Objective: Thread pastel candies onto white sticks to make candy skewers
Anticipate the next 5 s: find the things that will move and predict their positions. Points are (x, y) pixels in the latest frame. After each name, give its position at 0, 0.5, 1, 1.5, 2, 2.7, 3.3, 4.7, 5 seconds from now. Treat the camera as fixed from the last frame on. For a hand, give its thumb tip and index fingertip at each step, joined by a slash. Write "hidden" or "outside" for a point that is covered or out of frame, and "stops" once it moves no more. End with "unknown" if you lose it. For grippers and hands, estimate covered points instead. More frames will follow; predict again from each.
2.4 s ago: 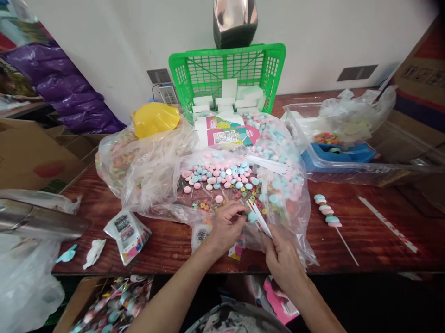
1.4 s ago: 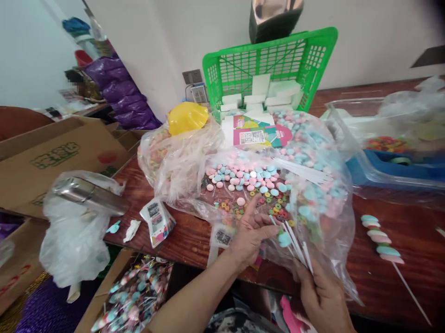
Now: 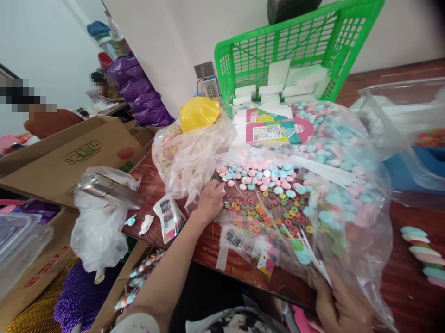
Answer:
bunch of white sticks: (314, 259) (320, 274) (330, 307) (335, 331) (316, 284) (321, 273) (347, 274) (333, 261) (336, 268)
candy skewer with green rings: (301, 253) (302, 268) (315, 291) (314, 296) (296, 278) (307, 266) (331, 278) (315, 260) (315, 266)
pink marshmallow candy: hidden (262, 237) (275, 266) (279, 276) (274, 256) (294, 239) (324, 262) (307, 245) (306, 249)
left hand: (223, 192)/(227, 188) (259, 233)/(266, 228) (275, 259)/(280, 255) (279, 268)/(285, 267) (273, 249)/(276, 246) (298, 251)/(296, 233) (333, 282)/(337, 261) (301, 226)/(295, 216) (296, 232)/(293, 225)
right hand: (317, 280)/(309, 266) (328, 291)/(311, 283) (354, 324)/(325, 297) outside/(331, 312) (322, 311)/(308, 289) (328, 300)/(311, 281) (337, 298)/(327, 300) (330, 280)/(324, 294) (332, 288)/(320, 290)

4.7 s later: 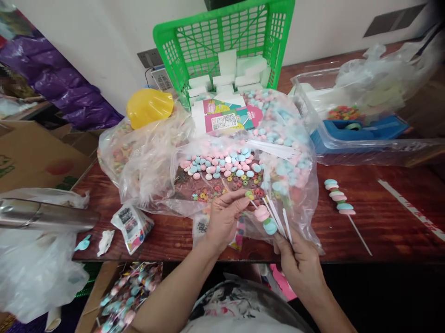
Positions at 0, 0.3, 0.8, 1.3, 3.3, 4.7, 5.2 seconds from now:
bunch of white sticks: (280, 220) (282, 224) (283, 228) (318, 215) (304, 217) (283, 242) (279, 234)
candy skewer with green rings: (268, 224) (268, 227) (271, 232) (296, 217) (285, 215) (268, 232) (266, 228)
pink marshmallow candy: (261, 214) (261, 217) (267, 224) (296, 211) (282, 207) (262, 223) (259, 220)
yellow-green candy ring: (250, 195) (248, 202) (263, 219) (295, 201) (283, 199) (255, 219) (251, 216)
left hand: (252, 199)/(248, 192) (247, 205)/(246, 200) (265, 220)/(253, 193) (253, 172)/(253, 174) (257, 177)/(265, 174) (247, 215)/(243, 203) (245, 201)/(253, 198)
right hand: (278, 235)/(276, 247) (280, 240)/(273, 245) (280, 246)/(273, 247) (298, 230)/(295, 241) (296, 232)/(292, 243) (281, 264)/(273, 248) (280, 251)/(271, 247)

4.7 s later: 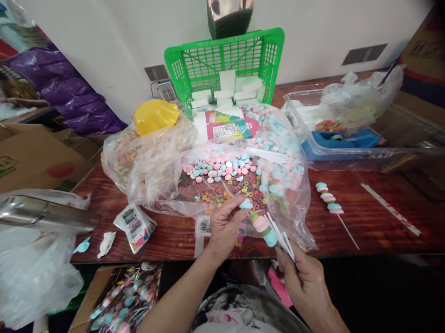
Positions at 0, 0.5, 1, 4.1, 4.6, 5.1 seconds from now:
bunch of white sticks: (281, 237) (277, 229) (279, 230) hidden (316, 213) (270, 223)
candy skewer with green rings: (266, 232) (264, 228) (260, 228) (343, 196) stops
candy skewer with yellow ring: hidden hidden hidden hidden (293, 207) (256, 217)
pink marshmallow candy: (261, 224) (258, 220) (255, 221) (337, 191) stops
blue marshmallow candy: (245, 203) (245, 208) (244, 209) (326, 183) stops
blue and pink marshmallow candy: hidden hidden hidden hidden (226, 189) (242, 203)
left hand: (248, 211)/(245, 199) (247, 197)/(253, 195) (246, 200)/(241, 183) (202, 185)/(204, 183) (230, 196)/(226, 186) (248, 212)/(243, 196)
right hand: (279, 256)/(272, 242) (278, 244)/(270, 241) (275, 244)/(270, 250) unknown

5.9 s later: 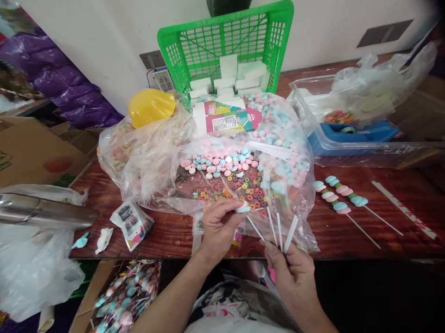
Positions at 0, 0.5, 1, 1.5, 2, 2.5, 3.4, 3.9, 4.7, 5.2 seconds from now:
bunch of white sticks: (280, 232) (276, 226) (292, 227) (309, 210) (291, 214) (285, 214) (268, 223) (276, 221) (278, 213) (279, 216)
candy skewer with yellow ring: (256, 228) (257, 229) (271, 233) (291, 211) (277, 215) (272, 217) (258, 224) (263, 225) (264, 217) (265, 219)
blue and pink marshmallow candy: (243, 208) (245, 209) (275, 235) (291, 212) (277, 216) (272, 218) (259, 225) (265, 228) (266, 220) (266, 222)
yellow candy ring: hidden hidden hidden hidden hidden hidden (247, 207) (261, 221) (262, 214) (262, 215)
left hand: (246, 214)/(244, 206) (252, 219)/(250, 202) (275, 246)/(283, 228) (229, 178)/(234, 180) (231, 184)/(233, 180) (234, 180)/(235, 182) (246, 212)/(249, 206) (265, 224)/(264, 219) (219, 171)/(220, 170) (220, 183)/(218, 177)
right hand: (266, 245)/(261, 247) (264, 241)/(261, 245) (273, 242)/(270, 246) (290, 225)/(286, 232) (280, 228)/(277, 242) (276, 228)/(274, 241) (269, 236)/(257, 228) (266, 237)/(265, 248) (268, 229)/(270, 243) (268, 231)/(266, 238)

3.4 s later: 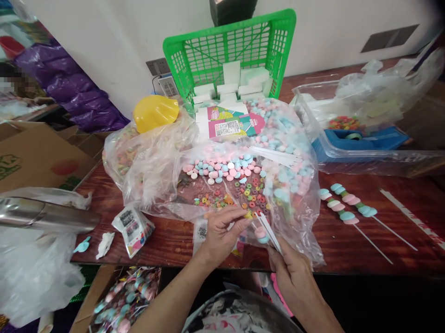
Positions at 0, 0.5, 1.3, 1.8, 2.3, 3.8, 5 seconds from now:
bunch of white sticks: (270, 233) (279, 231) (282, 222) (282, 225) (270, 227) (292, 240) (286, 266)
candy skewer with yellow ring: (261, 233) (266, 236) (267, 226) (267, 228) (261, 231) (280, 239) (275, 248)
blue and pink marshmallow candy: (261, 235) (268, 238) (269, 229) (269, 231) (263, 234) (285, 241) (280, 248)
yellow candy ring: (249, 216) (264, 231) (265, 223) (264, 224) (258, 228) (275, 236) (270, 249)
pink and white marshmallow candy: hidden hidden hidden (218, 184) (243, 206) (248, 225) (254, 248)
left hand: (248, 221)/(251, 215) (267, 235)/(267, 229) (221, 177)/(222, 176) (222, 189)/(219, 183) (247, 216)/(245, 199) (243, 222)/(250, 218) (251, 247)/(255, 240)
right hand: (271, 247)/(259, 237) (269, 248)/(268, 259) (271, 239)/(273, 254) (271, 241)/(269, 249) (271, 244)/(259, 234) (301, 247)/(296, 257) (303, 256)/(282, 257)

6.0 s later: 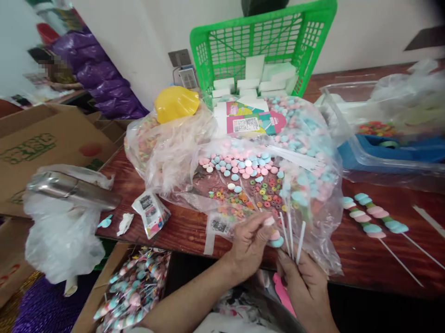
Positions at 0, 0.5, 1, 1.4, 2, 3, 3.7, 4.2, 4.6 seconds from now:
bunch of white sticks: (291, 237) (336, 222) (326, 211) (308, 215) (280, 219) (309, 216) (306, 221) (296, 221) (277, 221)
candy skewer with yellow ring: (274, 235) (314, 220) (305, 206) (292, 210) (268, 218) (290, 213) (289, 217) (282, 219) (266, 221)
blue and pink marshmallow candy: (276, 240) (313, 226) (305, 211) (293, 215) (272, 223) (292, 220) (291, 224) (285, 224) (269, 227)
yellow candy ring: (294, 231) (314, 221) (305, 206) (292, 210) (268, 218) (290, 214) (289, 219) (282, 220) (266, 222)
pink and white marshmallow candy: (269, 222) (315, 212) (305, 198) (290, 202) (262, 212) (288, 207) (287, 210) (279, 213) (262, 215)
green candy ring: hidden hidden hidden hidden (252, 194) (286, 199) (284, 203) (275, 205) (255, 208)
blue and white marshmallow candy: hidden hidden hidden hidden hidden (237, 188) (241, 189) (239, 186) (248, 192)
left hand: (270, 229)/(277, 216) (246, 198)/(248, 184) (266, 187)/(265, 188) (258, 197)/(261, 196) (253, 195)/(251, 191) (232, 184)/(233, 183) (239, 194)/(243, 190) (241, 189)/(244, 186) (251, 199)/(247, 187)
right hand: (279, 254)/(277, 261) (303, 232)/(300, 232) (301, 219)/(302, 230) (294, 224)/(293, 237) (279, 232)/(276, 244) (291, 228)/(287, 235) (291, 233)/(289, 243) (287, 234)/(285, 244) (277, 236)/(268, 225)

